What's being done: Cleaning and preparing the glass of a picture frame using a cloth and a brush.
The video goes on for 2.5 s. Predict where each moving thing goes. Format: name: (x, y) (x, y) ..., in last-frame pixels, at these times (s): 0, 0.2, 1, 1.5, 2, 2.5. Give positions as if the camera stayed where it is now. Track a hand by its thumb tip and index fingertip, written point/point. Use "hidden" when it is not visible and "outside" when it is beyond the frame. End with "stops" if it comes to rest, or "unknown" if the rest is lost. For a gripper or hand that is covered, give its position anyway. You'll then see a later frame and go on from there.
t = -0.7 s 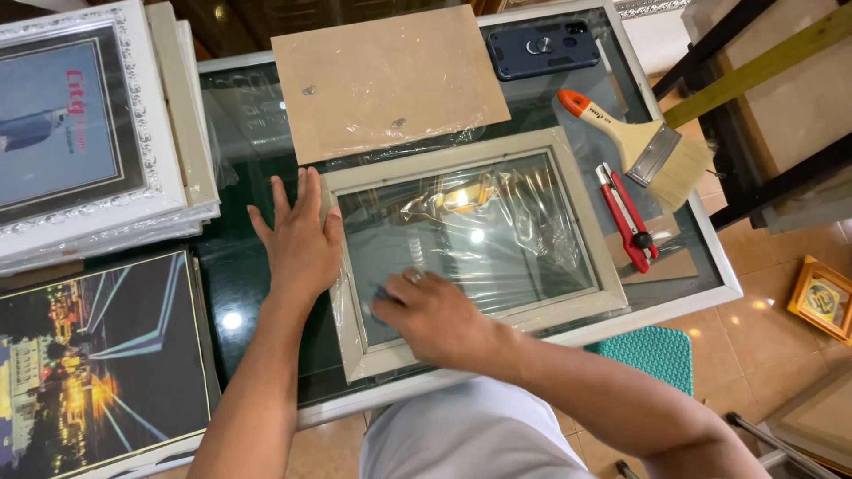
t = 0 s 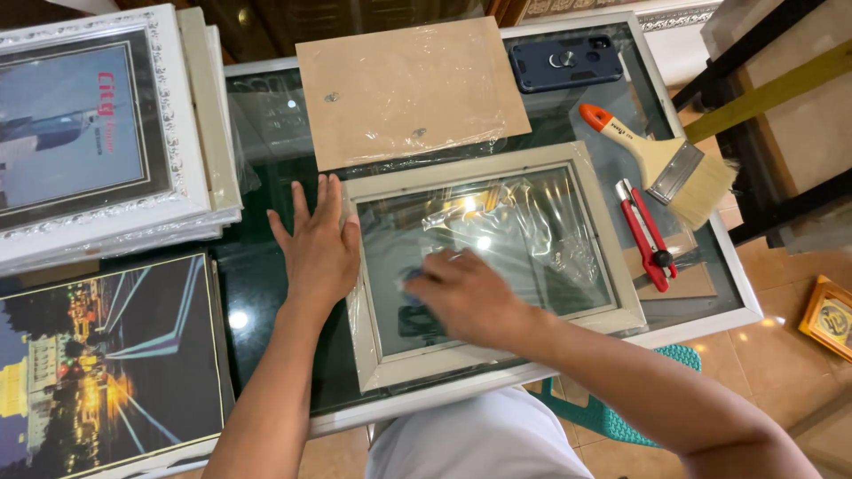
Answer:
blue cloth: (411, 283) (539, 205) (642, 103) stops
paintbrush with orange-tipped handle: (659, 161) (659, 161) (661, 151) (591, 154) (463, 187) (498, 237)
right hand: (421, 292)/(411, 291) (545, 210)/(543, 197) (628, 152)/(640, 130) (603, 155)/(601, 132) (449, 191)/(443, 166) (476, 241)/(467, 211)

